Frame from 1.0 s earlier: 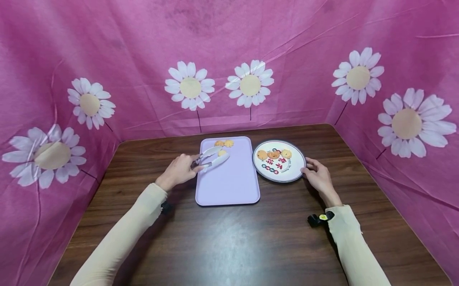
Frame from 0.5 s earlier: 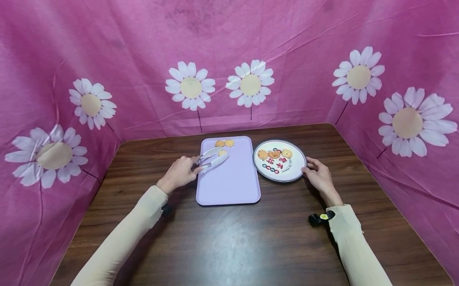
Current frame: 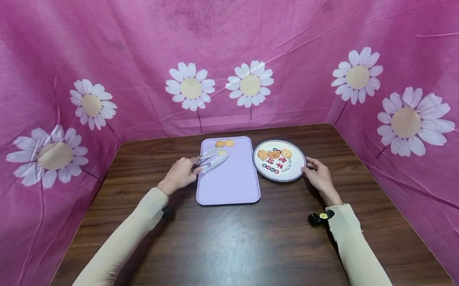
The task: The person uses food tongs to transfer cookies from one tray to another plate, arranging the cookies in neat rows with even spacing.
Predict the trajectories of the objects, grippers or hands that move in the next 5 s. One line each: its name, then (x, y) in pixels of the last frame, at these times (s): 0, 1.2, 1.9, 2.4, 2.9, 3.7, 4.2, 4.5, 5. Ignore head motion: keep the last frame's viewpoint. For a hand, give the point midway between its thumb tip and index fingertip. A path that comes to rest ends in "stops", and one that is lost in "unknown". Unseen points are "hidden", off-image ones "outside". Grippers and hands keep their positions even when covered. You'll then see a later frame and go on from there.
white-tipped food tongs: (207, 161) (216, 160) (227, 157) (244, 159) (259, 161) (271, 165) (275, 165) stops
pale round cookie: (222, 153) (232, 152) (246, 149) (263, 153) (277, 157) (287, 161) (290, 162) stops
left hand: (205, 165) (214, 162) (227, 160) (245, 161) (259, 163) (270, 169) (273, 170) stops

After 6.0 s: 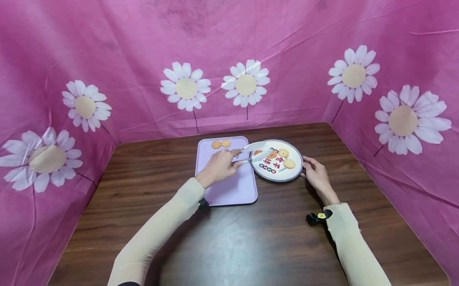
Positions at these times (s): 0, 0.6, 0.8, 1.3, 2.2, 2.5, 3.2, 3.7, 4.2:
white-tipped food tongs: (247, 156) (222, 152) (218, 152) (208, 151) (201, 153) stops
left hand: (248, 157) (225, 154) (221, 153) (211, 152) (201, 154) stops

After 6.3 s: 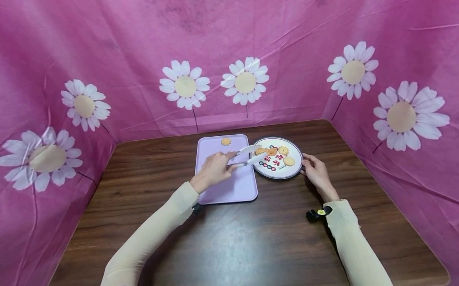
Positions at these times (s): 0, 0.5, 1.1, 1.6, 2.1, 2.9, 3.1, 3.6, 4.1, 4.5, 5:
white-tipped food tongs: (241, 158) (253, 162) (256, 163) (258, 163) (258, 164) (241, 154) (235, 152) (220, 150) (213, 149) stops
golden-brown flower-shaped cookie: (261, 150) (271, 157) (273, 159) stops
left hand: (242, 161) (253, 166) (255, 167) (256, 169) (257, 167) (243, 155) (237, 154) (223, 151) (215, 152) (212, 156) (213, 158)

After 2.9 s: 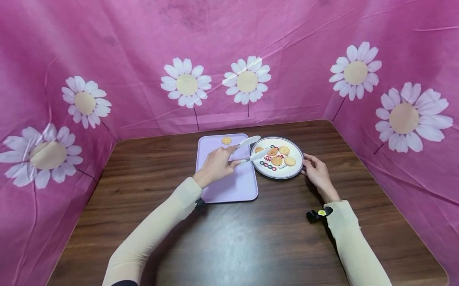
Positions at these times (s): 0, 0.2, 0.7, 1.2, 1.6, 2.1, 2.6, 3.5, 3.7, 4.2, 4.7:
white-tipped food tongs: (242, 153) (236, 152) (221, 149) (214, 148) (213, 149) stops
left hand: (244, 155) (238, 154) (224, 151) (216, 151) (213, 155) stops

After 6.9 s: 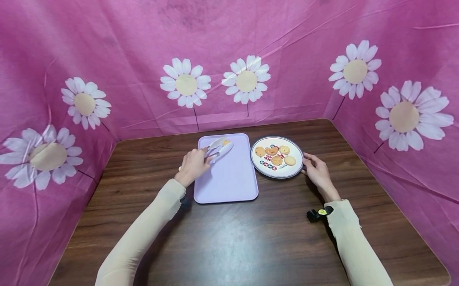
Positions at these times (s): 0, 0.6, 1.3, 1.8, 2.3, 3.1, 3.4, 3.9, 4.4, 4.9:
white-tipped food tongs: (212, 152) (217, 152) (236, 160) (247, 163) (249, 163) (247, 162) (236, 155) (205, 150) (180, 156) (173, 158)
golden flower-shaped cookie: (225, 142) (234, 142) (253, 152) (262, 158) (263, 159) stops
left hand: (213, 157) (219, 155) (236, 163) (245, 168) (247, 169) (246, 166) (237, 158) (207, 153) (181, 163) (173, 164)

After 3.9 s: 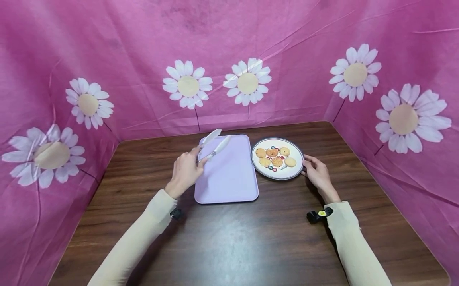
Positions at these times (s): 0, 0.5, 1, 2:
white-tipped food tongs: (206, 151) (182, 156) (174, 158) (173, 158)
left hand: (208, 153) (183, 164) (175, 165) (175, 165)

